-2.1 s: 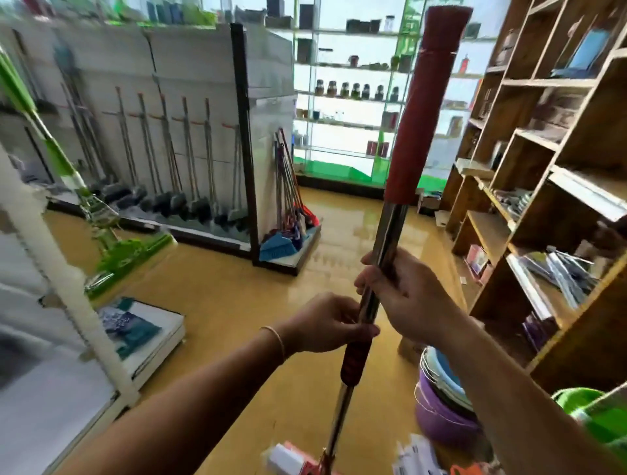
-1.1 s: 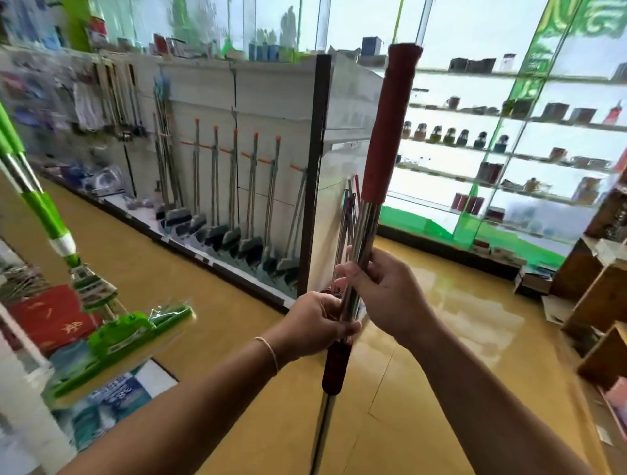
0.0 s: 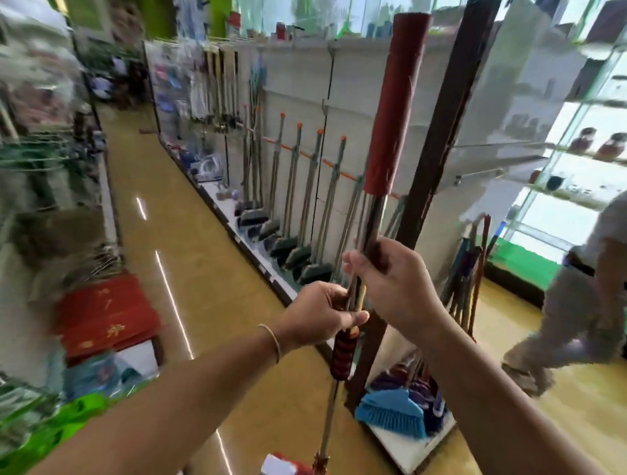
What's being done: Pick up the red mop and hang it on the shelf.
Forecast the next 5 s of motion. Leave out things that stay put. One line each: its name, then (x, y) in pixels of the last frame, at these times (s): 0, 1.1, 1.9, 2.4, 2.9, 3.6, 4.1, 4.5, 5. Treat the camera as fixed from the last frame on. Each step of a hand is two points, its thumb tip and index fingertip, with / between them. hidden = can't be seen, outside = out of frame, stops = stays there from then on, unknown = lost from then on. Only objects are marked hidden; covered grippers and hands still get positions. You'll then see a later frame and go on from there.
red-handled sponge mop: (346, 348) (227, 223) (128, 188) (71, 151) (49, 109) (60, 82) (53, 83) (48, 80) (42, 67)
left hand: (363, 315)/(358, 317) (229, 187)/(225, 192) (124, 148)/(116, 156) (58, 109)/(48, 122) (11, 81)/(8, 86) outside outside outside outside
right hand: (353, 253)/(350, 255) (213, 151)/(212, 153) (89, 108)/(89, 111) (21, 63)/(17, 62) outside outside outside outside outside

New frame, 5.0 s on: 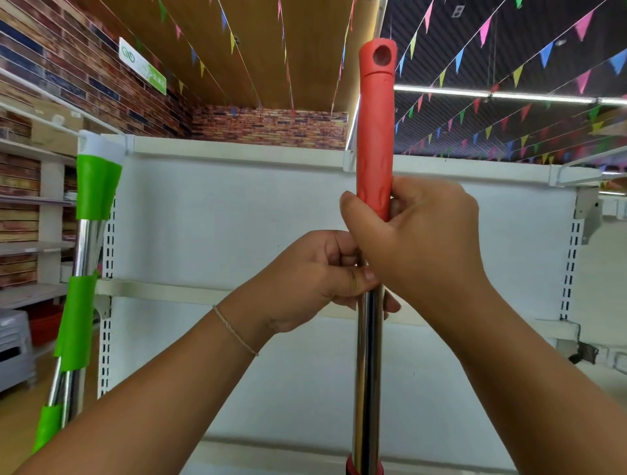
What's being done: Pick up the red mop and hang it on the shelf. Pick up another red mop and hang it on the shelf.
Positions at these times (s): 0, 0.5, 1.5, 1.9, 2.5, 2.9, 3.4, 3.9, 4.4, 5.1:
red-handled sponge mop: (366, 452) (364, 436) (337, 422) (331, 427) (231, 460) hidden hidden hidden hidden hidden
left hand: (375, 271)/(395, 266) (372, 297)/(387, 293) (346, 276)/(352, 282) (336, 302)/(337, 289) (23, 347)/(46, 326) outside outside outside outside outside
right hand: (353, 190)/(378, 228) (348, 226)/(365, 253) (339, 235)/(346, 248) (334, 246)/(345, 256) (40, 341)/(72, 305) outside outside outside outside outside

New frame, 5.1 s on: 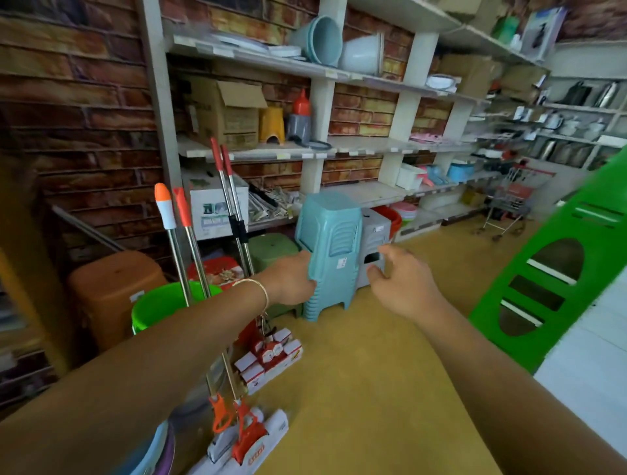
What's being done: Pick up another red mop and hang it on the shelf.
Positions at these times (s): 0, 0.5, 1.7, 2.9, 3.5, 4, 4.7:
red-handled sponge mop: (242, 232) (242, 232) (242, 232) (249, 236) (270, 246) (294, 235) (331, 192)
left hand: (316, 278)/(311, 261) (324, 230)/(314, 221) (259, 205)/(254, 204) (246, 221)/(239, 222) (268, 227)/(266, 233) (288, 225)/(283, 228) (341, 178)/(332, 185)
right hand: (368, 264)/(378, 245) (363, 219)/(367, 209) (275, 193)/(272, 191) (242, 205)/(242, 207) (266, 215)/(264, 216) (293, 207)/(295, 207) (336, 147)/(337, 150)

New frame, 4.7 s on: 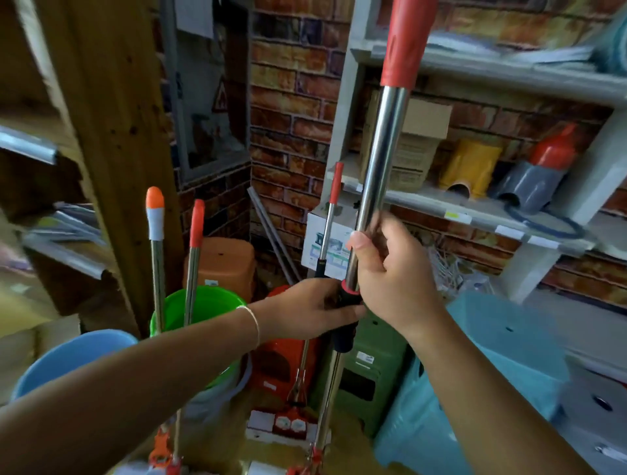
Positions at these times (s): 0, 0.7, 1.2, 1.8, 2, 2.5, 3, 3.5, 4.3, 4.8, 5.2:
red-handled sponge mop: (346, 318) (35, 387) outside hidden hidden hidden hidden hidden hidden hidden hidden
left hand: (366, 308)/(354, 307) (63, 356)/(63, 359) outside unknown
right hand: (355, 231)/(356, 240) outside unknown

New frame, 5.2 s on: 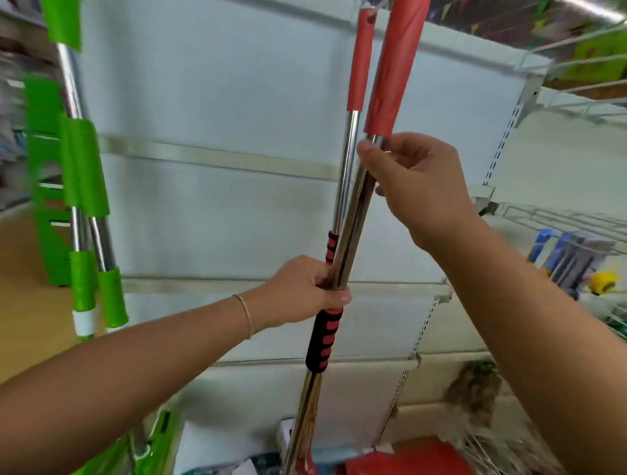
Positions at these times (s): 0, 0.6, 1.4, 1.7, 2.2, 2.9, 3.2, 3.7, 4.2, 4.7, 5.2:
red-handled sponge mop: (324, 338) (330, 315) (365, 274) (364, 275) (360, 278) (357, 279) (347, 270) (337, 261) (339, 259) (333, 264) (333, 264)
left hand: (351, 296)/(343, 300) (368, 173)/(368, 177) (416, 122)/(410, 124) (409, 131)/(407, 129) (408, 128)/(396, 131) (393, 136)/(384, 133) (387, 137)/(372, 140) (366, 133)/(353, 143) (358, 140)/(352, 148) (278, 217)/(275, 208) (42, 255)/(51, 226)
right hand: (364, 144)/(365, 153) (364, 94)/(364, 123) outside/(421, 17) (404, 28)/(406, 44) (404, 27)/(401, 43) (387, 37)/(387, 65) (371, 60)/(374, 74) (356, 72)/(356, 93) (352, 95)/(355, 109) (320, 196)/(327, 188) (92, 228)/(107, 218)

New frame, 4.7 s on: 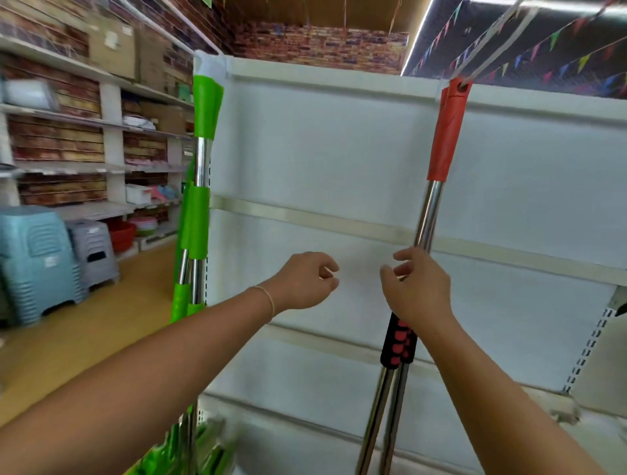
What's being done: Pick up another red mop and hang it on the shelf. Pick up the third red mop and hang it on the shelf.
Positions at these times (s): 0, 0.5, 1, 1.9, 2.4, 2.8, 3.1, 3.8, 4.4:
left hand: (337, 279)/(338, 270) (149, 287)/(162, 265) outside outside outside outside outside outside outside
right hand: (383, 264)/(393, 255) (185, 271)/(197, 264) outside outside outside outside outside outside outside

